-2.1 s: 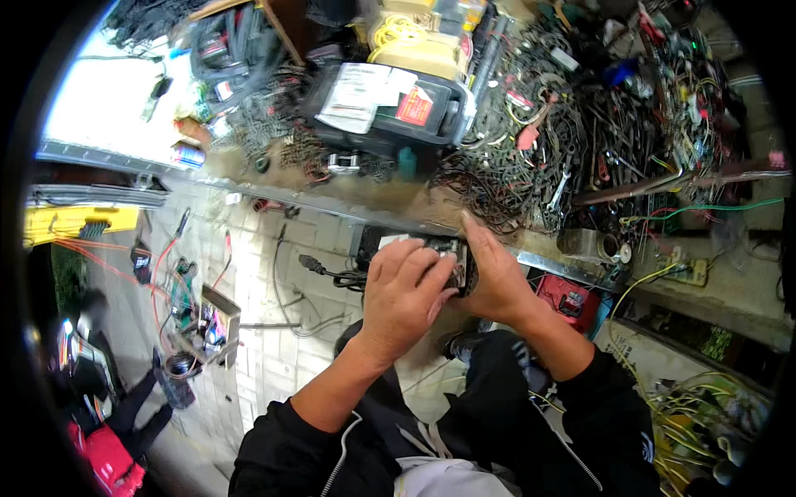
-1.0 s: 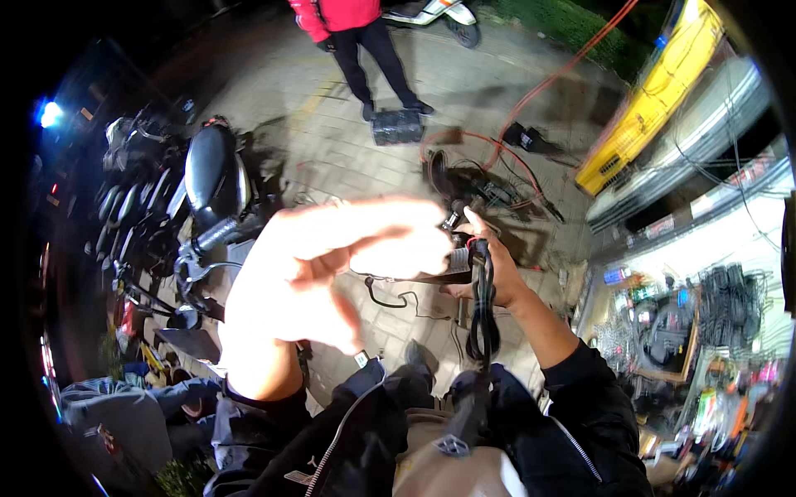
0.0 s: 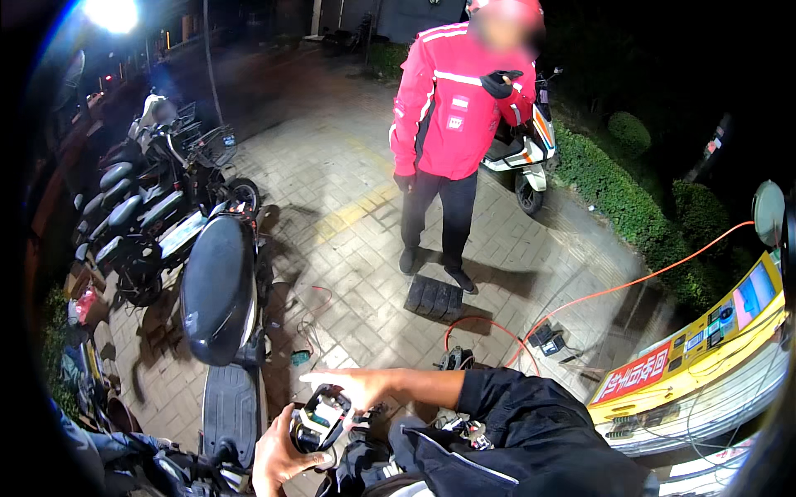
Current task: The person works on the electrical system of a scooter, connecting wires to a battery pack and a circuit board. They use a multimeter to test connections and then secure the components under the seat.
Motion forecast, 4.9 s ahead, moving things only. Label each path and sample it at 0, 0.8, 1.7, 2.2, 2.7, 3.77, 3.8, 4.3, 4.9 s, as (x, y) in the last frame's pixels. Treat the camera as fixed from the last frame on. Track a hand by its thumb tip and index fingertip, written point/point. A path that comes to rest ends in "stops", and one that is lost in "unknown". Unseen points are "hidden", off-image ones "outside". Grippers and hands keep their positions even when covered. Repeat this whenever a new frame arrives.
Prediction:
black battery charger with circuit board: (320, 419) (265, 370) (300, 320) (269, 367) (229, 389) (231, 397) stops
charger output cable with connector: hidden (292, 316) (276, 287) (277, 308) (262, 351) (280, 367) (281, 365) (279, 344) (286, 340)
left hand: (328, 463)/(291, 408) (282, 387)/(249, 376) (305, 331)/(288, 321) (277, 380)/(257, 364) (234, 405)/(213, 389) (235, 376)/(239, 375) (232, 377)/(237, 376) (232, 374)/(237, 370) (229, 373)/(234, 369)
right hand: (354, 430)/(303, 375) (314, 295)/(317, 302) (254, 279)/(252, 284) (277, 282)/(275, 283) (276, 341)/(280, 343) (304, 357)/(307, 353) (306, 356)/(309, 352) (308, 321)/(301, 318) (325, 314)/(316, 312)

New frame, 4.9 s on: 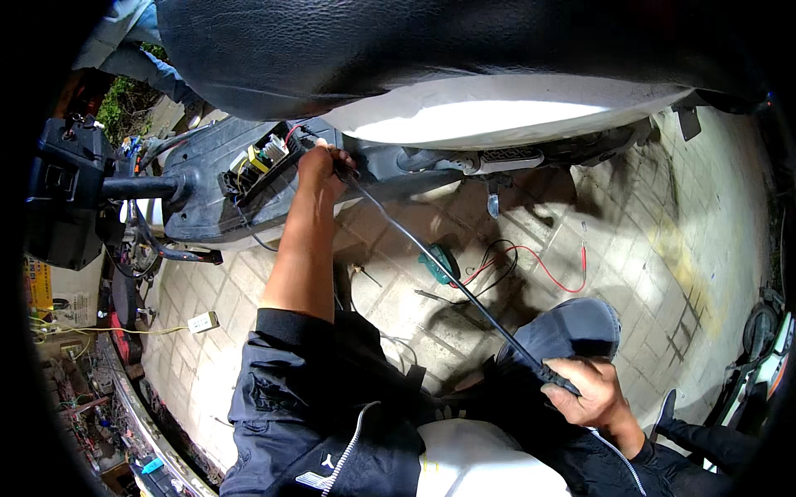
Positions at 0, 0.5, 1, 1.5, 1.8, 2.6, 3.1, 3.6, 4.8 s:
black battery charger with circuit board: (261, 164) (241, 174) (253, 167) (258, 155) (273, 162) hidden hidden hidden hidden
charger output cable with connector: (442, 270) (442, 290) (509, 205) (518, 214) (511, 205) (451, 193) (454, 178) (452, 172) (450, 167)
left hand: (320, 138)/(332, 146) (280, 139)/(284, 154) (316, 156)/(317, 169) (252, 188)/(243, 131) (267, 185)/(272, 138) (337, 235)/(319, 191) unknown
right hand: (545, 392)/(549, 364) (584, 422)/(590, 400) (675, 228)/(665, 212) (615, 154)/(592, 129) (594, 126)/(579, 113) (531, 129)/(518, 117) (514, 103)/(522, 89) (514, 97)/(511, 76) (507, 87)/(507, 79)

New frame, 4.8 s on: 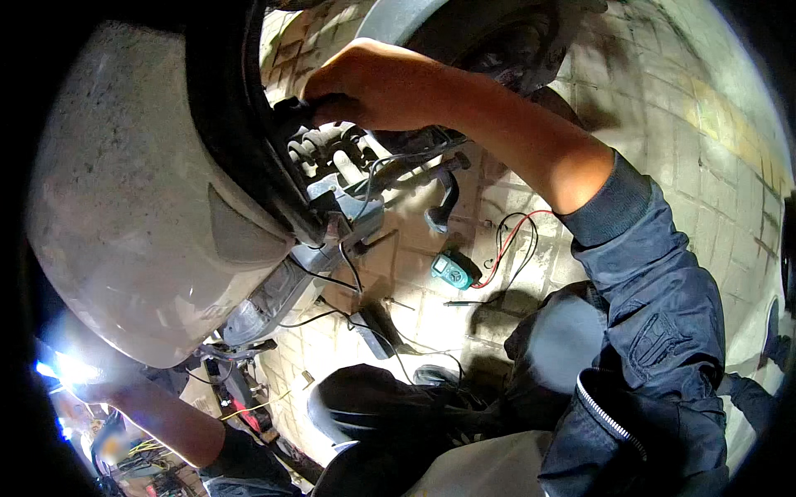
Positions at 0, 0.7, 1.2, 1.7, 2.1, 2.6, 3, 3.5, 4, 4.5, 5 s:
charger output cable with connector: (362, 211) (354, 279) stops
black power cord with mains plug: (398, 354) (398, 354) (398, 354) (407, 353) (419, 348) (369, 380) (357, 378) (366, 364) (364, 362) stops
left hand: (77, 332)/(72, 322) (170, 365)/(164, 356) (378, 347)/(367, 345) (424, 372)/(425, 360) (364, 373)/(369, 375) (344, 399)/(353, 400) (307, 393)/(307, 395) (311, 385)/(309, 389) (309, 380)/(308, 384) (312, 380)/(313, 384) (315, 384)/(314, 386)
right hand: (314, 121)/(313, 107) (422, 85)/(422, 61) (493, 289)/(488, 268) (427, 346)/(427, 338) (445, 350)/(448, 343) (415, 371)/(422, 367) (359, 359)/(363, 353) (367, 361)/(367, 354) (367, 365)/(368, 358) (367, 365)/(370, 357) (361, 371)/(365, 364)

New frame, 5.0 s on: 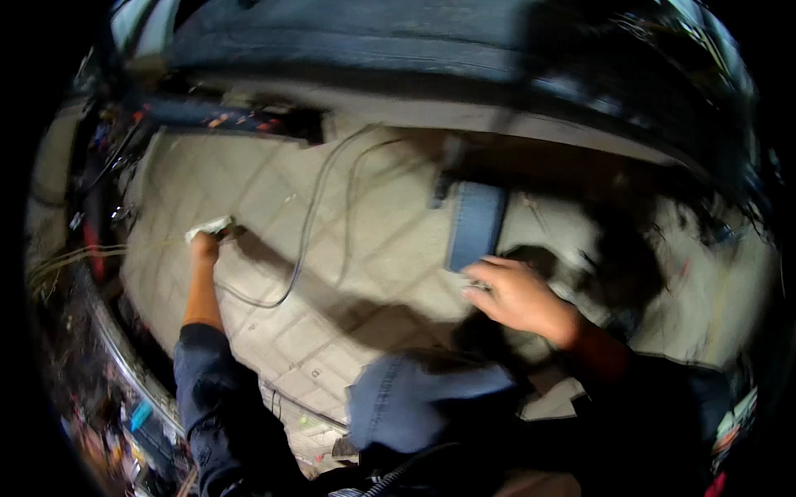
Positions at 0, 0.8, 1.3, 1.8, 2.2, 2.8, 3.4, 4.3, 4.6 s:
black battery charger with circuit board: (690, 53) (690, 53) (690, 53) (690, 53) (690, 53) (677, 49) (673, 50) (672, 47) (681, 50)
black power cord with mains plug: (308, 224) (368, 201) stops
left hand: (216, 231)/(211, 233) (345, 189)/(341, 163) unknown
right hand: (472, 292)/(472, 278) (693, 291)/(693, 276) (649, 243)/(653, 229) (668, 255)/(669, 246) (710, 179)/(741, 117) (691, 112)/(703, 25) (690, 111)/(705, 23) (702, 141)/(713, 135) (725, 125)/(731, 111)

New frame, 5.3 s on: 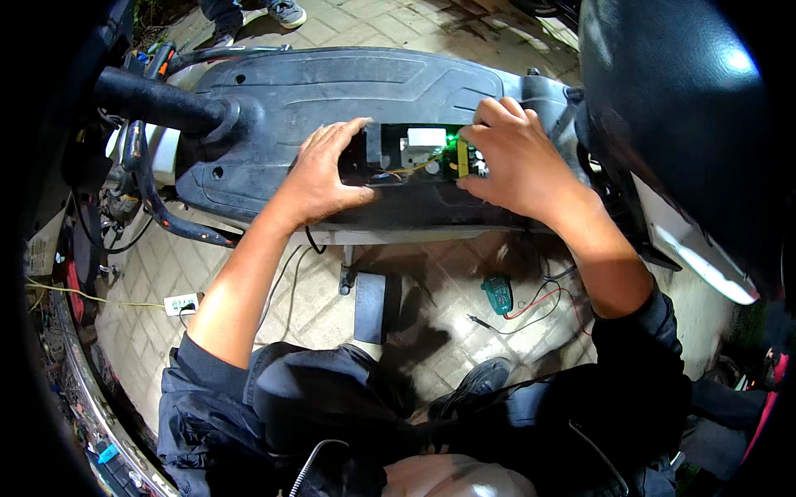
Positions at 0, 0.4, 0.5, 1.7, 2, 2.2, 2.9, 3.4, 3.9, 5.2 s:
black battery charger with circuit board: (435, 153) (435, 153) (435, 152) (431, 155) (440, 156) (437, 172) (432, 175) (434, 176) (431, 176) (440, 176)
left hand: (369, 195)/(366, 119) (371, 196)/(371, 124) (372, 196)/(372, 124) (360, 200)/(363, 128) (365, 197)/(365, 125) (355, 203)/(365, 130) (348, 205)/(363, 130) (345, 203)/(362, 131) (348, 204)/(363, 131) (379, 326)/(338, 292)
right hand: (471, 175)/(476, 147) (475, 180)/(475, 143) (473, 179)/(475, 144) (484, 174)/(496, 143) (518, 205)/(531, 198) (522, 200)/(529, 187) (513, 198)/(511, 185) (514, 199)/(511, 189) (514, 200)/(513, 194) (499, 344)/(503, 323)

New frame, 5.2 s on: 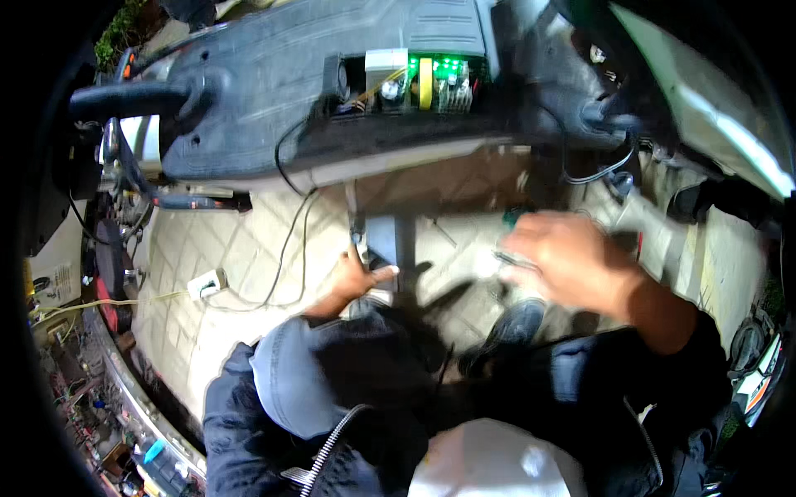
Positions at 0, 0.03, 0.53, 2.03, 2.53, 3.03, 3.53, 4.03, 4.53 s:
black battery charger with circuit board: (408, 84) (408, 84) (408, 84) (425, 105) (414, 107) (423, 87) (404, 131) (393, 128) (423, 108)
black plastic charger cover: (381, 252) (380, 254) (381, 234) (460, 71) (460, 72) (435, 66) (407, 107) (400, 92) (437, 72)
left hand: (393, 273)/(348, 243) (401, 265)/(352, 239) (346, 283)/(369, 190) (407, 114)/(463, 28) (414, 115)/(478, 34) (419, 117)/(440, 8) (356, 166)/(316, 80) (337, 184)/(302, 86) (365, 161)/(379, 65)
right hand: (512, 273)/(515, 247) (510, 276)/(516, 252) (520, 275)/(519, 245) (522, 105)/(521, 95) (503, 98)/(490, 91) (463, 90)/(473, 52) (473, 151)/(481, 77) (483, 161)/(477, 69) (495, 57)/(474, 74)

